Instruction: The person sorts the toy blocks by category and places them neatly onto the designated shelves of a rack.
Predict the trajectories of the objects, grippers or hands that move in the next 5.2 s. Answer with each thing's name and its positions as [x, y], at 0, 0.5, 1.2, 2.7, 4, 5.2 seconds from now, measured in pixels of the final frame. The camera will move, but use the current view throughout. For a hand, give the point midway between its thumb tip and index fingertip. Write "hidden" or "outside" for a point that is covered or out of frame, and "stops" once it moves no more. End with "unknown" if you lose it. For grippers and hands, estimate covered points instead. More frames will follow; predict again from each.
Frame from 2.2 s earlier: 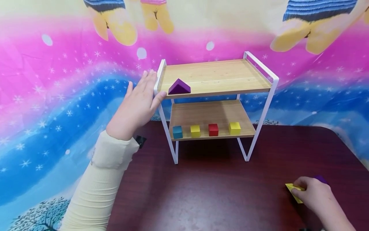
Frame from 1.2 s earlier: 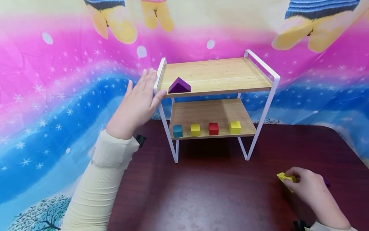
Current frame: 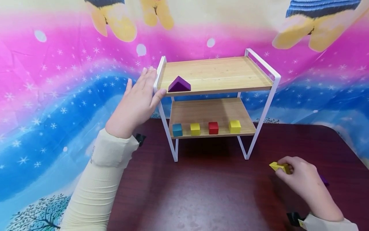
yellow triangular block: [280, 167] [279, 163] [277, 157] [270, 144] [264, 128] [257, 112]
right hand: [280, 168] [279, 164] [277, 159] [272, 146] [267, 130] [260, 114]

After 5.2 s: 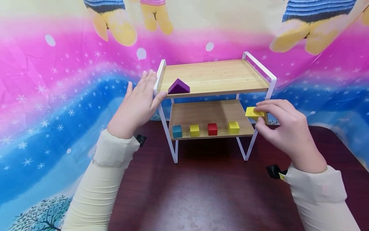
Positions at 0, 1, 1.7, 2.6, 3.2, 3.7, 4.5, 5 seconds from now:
yellow triangular block: [256, 114] [252, 106] [249, 99] [240, 79] [228, 78] [220, 81] [210, 85] [211, 86]
right hand: [259, 116] [255, 108] [251, 100] [243, 79] [230, 76] [221, 80] [209, 84] [209, 85]

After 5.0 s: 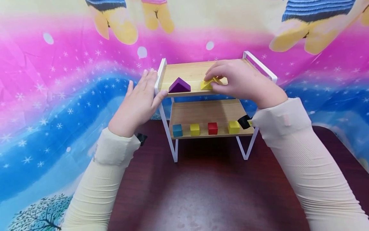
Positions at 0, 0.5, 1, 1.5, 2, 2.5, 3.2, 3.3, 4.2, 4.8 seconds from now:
right hand: [210, 83] [210, 84] [211, 84] [217, 84] [224, 87] [232, 101] [246, 116] [248, 118] [265, 126] [283, 134]

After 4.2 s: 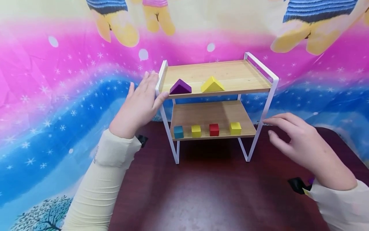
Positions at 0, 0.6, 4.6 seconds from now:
right hand: [267, 127] [285, 135] [324, 183]

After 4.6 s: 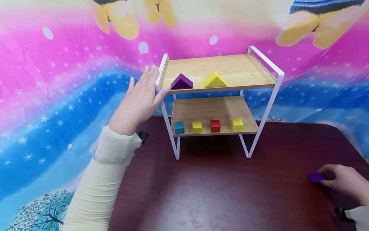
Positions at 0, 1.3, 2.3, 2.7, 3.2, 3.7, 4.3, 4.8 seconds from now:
purple triangular block: [317, 178] [310, 174] [309, 168] [308, 166] [307, 164] [305, 161] [302, 156] [301, 153]
right hand: [326, 180] [317, 175] [315, 169] [312, 167] [311, 165] [309, 163] [307, 158] [307, 154]

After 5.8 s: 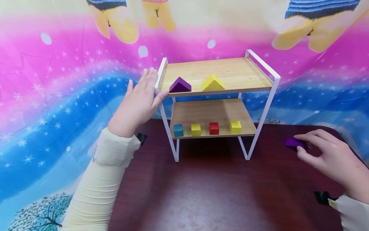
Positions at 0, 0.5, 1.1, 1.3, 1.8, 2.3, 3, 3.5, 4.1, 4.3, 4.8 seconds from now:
purple triangular block: [296, 144] [292, 136] [288, 131] [288, 130] [286, 127] [283, 124] [277, 115] [275, 108] [267, 102] [265, 101] [261, 94]
right hand: [301, 144] [297, 137] [295, 133] [294, 132] [292, 129] [287, 127] [281, 118] [279, 111] [272, 104] [271, 102] [266, 95]

